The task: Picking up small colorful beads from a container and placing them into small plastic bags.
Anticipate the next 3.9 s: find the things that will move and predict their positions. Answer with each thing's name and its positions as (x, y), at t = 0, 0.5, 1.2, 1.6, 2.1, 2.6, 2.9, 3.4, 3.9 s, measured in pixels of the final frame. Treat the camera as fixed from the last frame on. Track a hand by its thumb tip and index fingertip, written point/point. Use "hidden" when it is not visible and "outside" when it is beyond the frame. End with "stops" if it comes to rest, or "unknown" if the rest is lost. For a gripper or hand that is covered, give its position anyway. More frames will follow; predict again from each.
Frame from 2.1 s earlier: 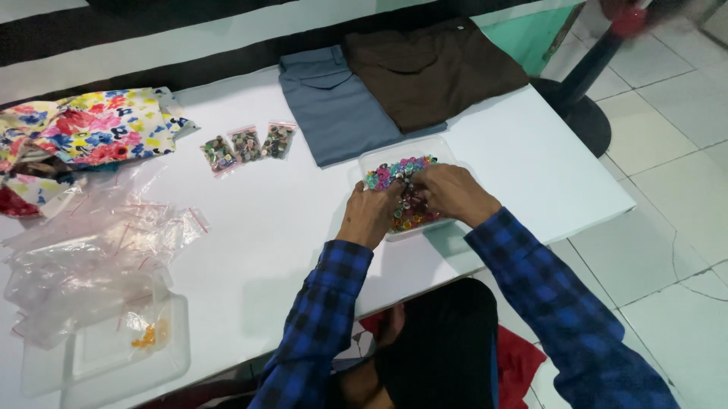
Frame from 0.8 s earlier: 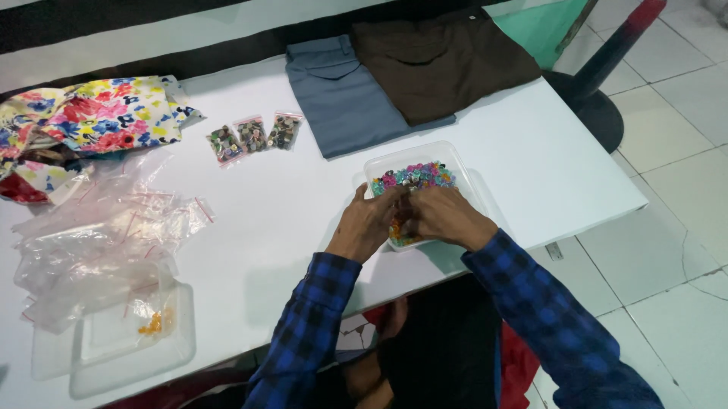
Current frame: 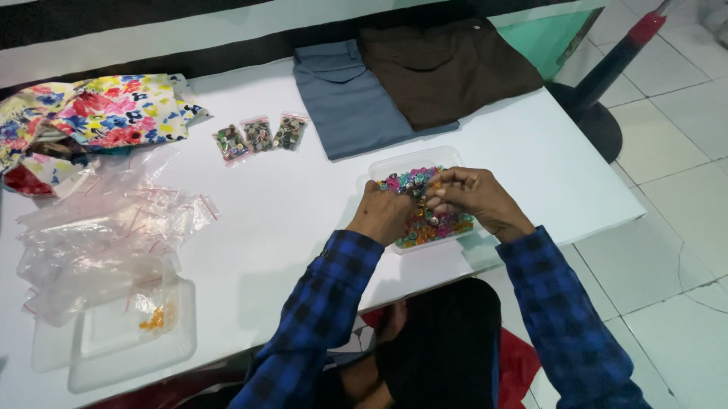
bunch of orange beads: hidden hidden hidden hidden (314, 236) (290, 252) (294, 254) stops
left hand: (399, 217)/(402, 221) (415, 212)/(419, 208) (405, 207)/(410, 192) (419, 196)/(417, 188) (320, 241)/(316, 230) (288, 263)/(285, 252) (288, 261)/(287, 252) (292, 266)/(285, 252) (379, 223)/(379, 217)
right hand: (435, 193)/(428, 182) (438, 197)/(433, 189) (425, 195)/(420, 189) (413, 188)/(404, 189) (319, 235)/(312, 226) (292, 258)/(287, 246) (296, 259)/(291, 239) (295, 260)/(287, 238) (437, 181)/(428, 177)

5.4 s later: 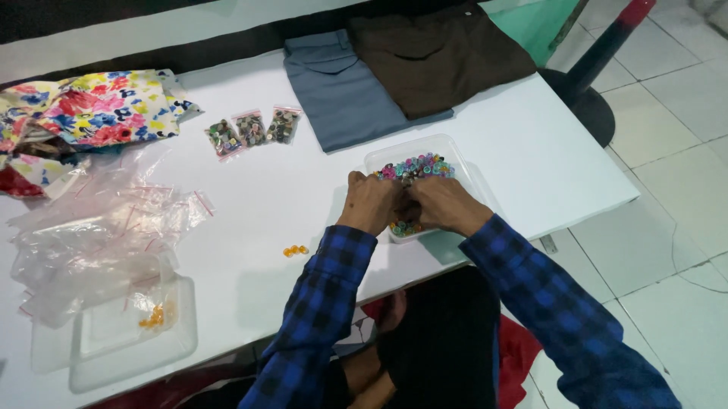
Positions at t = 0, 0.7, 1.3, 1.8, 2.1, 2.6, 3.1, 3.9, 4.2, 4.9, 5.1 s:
left hand: (389, 207)/(394, 197) (391, 208)/(393, 207) (412, 195)/(416, 193) (416, 196)/(416, 198) (420, 186)/(422, 179) (427, 181)/(423, 170) (413, 179)/(400, 167) (398, 194)/(390, 184) (400, 195)/(393, 186) (338, 217)/(329, 214) (285, 260)/(277, 259)
right hand: (424, 209)/(420, 204) (421, 196)/(415, 190) (444, 194)/(433, 194) (439, 181)/(433, 173) (437, 185)/(435, 171) (435, 179)/(428, 169) (422, 178)/(421, 165) (417, 184)/(418, 173) (422, 194)/(418, 191) (361, 220)/(358, 209) (304, 268)/(300, 263)

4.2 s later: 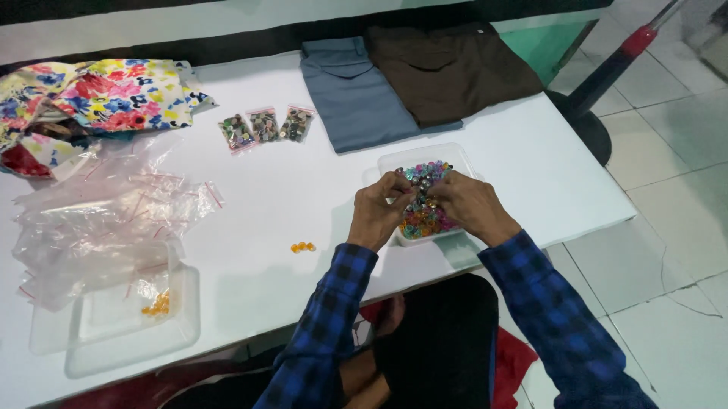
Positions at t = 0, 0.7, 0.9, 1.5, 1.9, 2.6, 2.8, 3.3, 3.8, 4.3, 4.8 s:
left hand: (416, 197)/(410, 187) (359, 213)/(351, 209) (301, 253)/(294, 251) (297, 266)/(286, 249) (295, 262)/(295, 255) (352, 235)/(346, 231) (407, 208)/(409, 198) (413, 200)/(415, 192) (409, 192)/(416, 187) (411, 203)/(413, 197) (409, 198)/(408, 195)
right hand: (436, 198)/(431, 195) (381, 217)/(380, 206) (319, 262)/(316, 256) (311, 263)/(307, 240) (307, 263)/(304, 243) (371, 225)/(368, 210) (435, 198)/(432, 187) (448, 201)/(442, 200) (435, 215)/(436, 211) (428, 205)/(419, 202) (430, 218)/(429, 210)

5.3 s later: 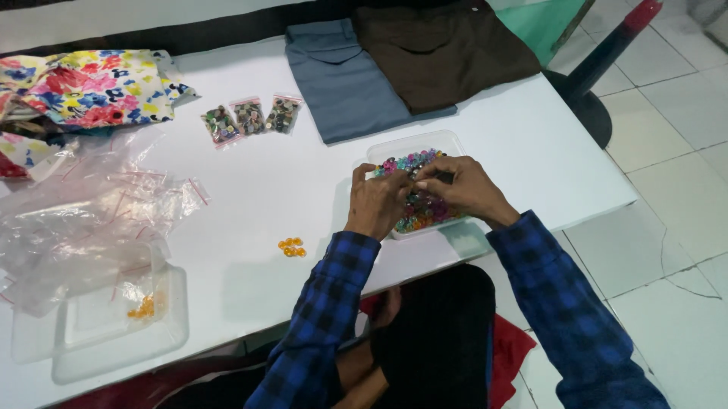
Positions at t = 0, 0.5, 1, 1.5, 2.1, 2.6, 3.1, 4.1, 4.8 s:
left hand: (405, 190)/(405, 187) (405, 194)/(410, 182) (409, 188)/(409, 184) (402, 193)/(408, 181) (412, 188)/(414, 179) (372, 220)/(370, 216) (296, 266)/(297, 261) (293, 257)/(286, 232) (228, 238)/(218, 228)
right hand: (419, 184)/(416, 176) (417, 183)/(415, 176) (418, 182)/(416, 172) (422, 197)/(425, 191) (424, 181)/(418, 176) (371, 217)/(369, 203) (301, 261)/(293, 252) (297, 256)/(293, 238) (276, 222)/(274, 215)

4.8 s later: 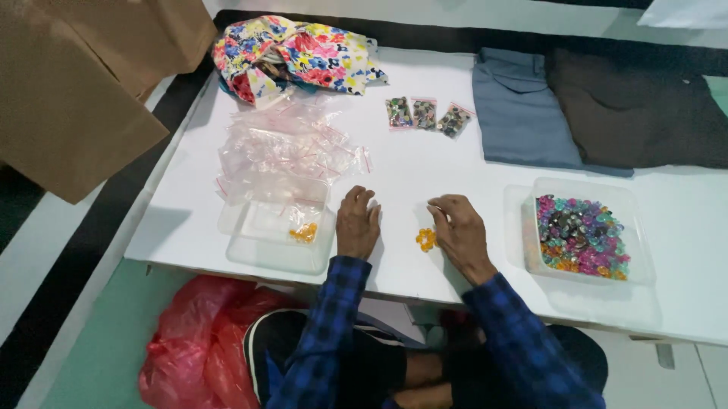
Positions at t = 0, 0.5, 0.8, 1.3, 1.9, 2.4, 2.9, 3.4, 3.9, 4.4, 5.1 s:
small clear zip bag: (353, 160) (351, 158) (371, 155) (420, 193) (441, 206) (440, 207) (451, 218) (420, 221) (406, 218) (413, 221) (411, 221)
left hand: (378, 206)/(373, 194) (372, 200)/(372, 194) (384, 198)/(368, 189) (395, 196)/(375, 180) (447, 200)/(442, 196) (426, 202)/(433, 191) (437, 230)/(447, 222) (414, 217)/(412, 215) (396, 214)/(397, 207) (409, 216)/(407, 208) (403, 213)/(397, 208)
right hand: (431, 208)/(430, 201) (368, 162)/(371, 160) (382, 157)/(390, 145) (436, 197)/(439, 195) (451, 207)/(444, 196) (463, 213)/(450, 211) (469, 226)/(466, 230) (446, 229)/(436, 208) (443, 244)/(441, 235) (446, 240)/(441, 231) (453, 231)/(449, 221)

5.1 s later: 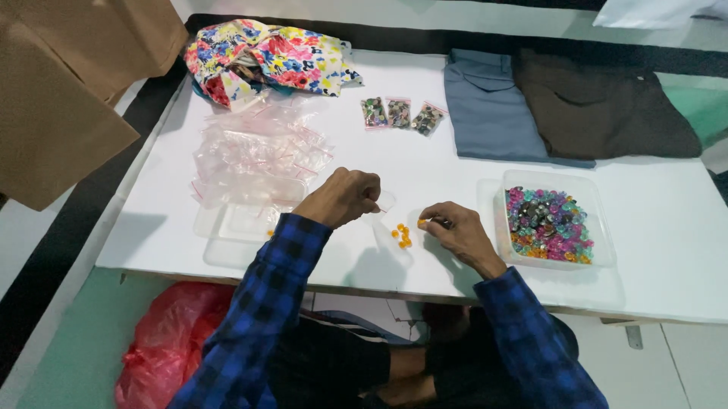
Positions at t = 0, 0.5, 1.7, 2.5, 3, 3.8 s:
bunch of orange beads: (402, 235) (402, 235) (402, 235) (402, 235) (402, 235) (388, 211)
right hand: (424, 224)/(421, 214) (397, 203)/(393, 191) (408, 240)/(406, 232) (405, 207)/(404, 198) (413, 221)/(408, 212) (393, 205)/(387, 194)

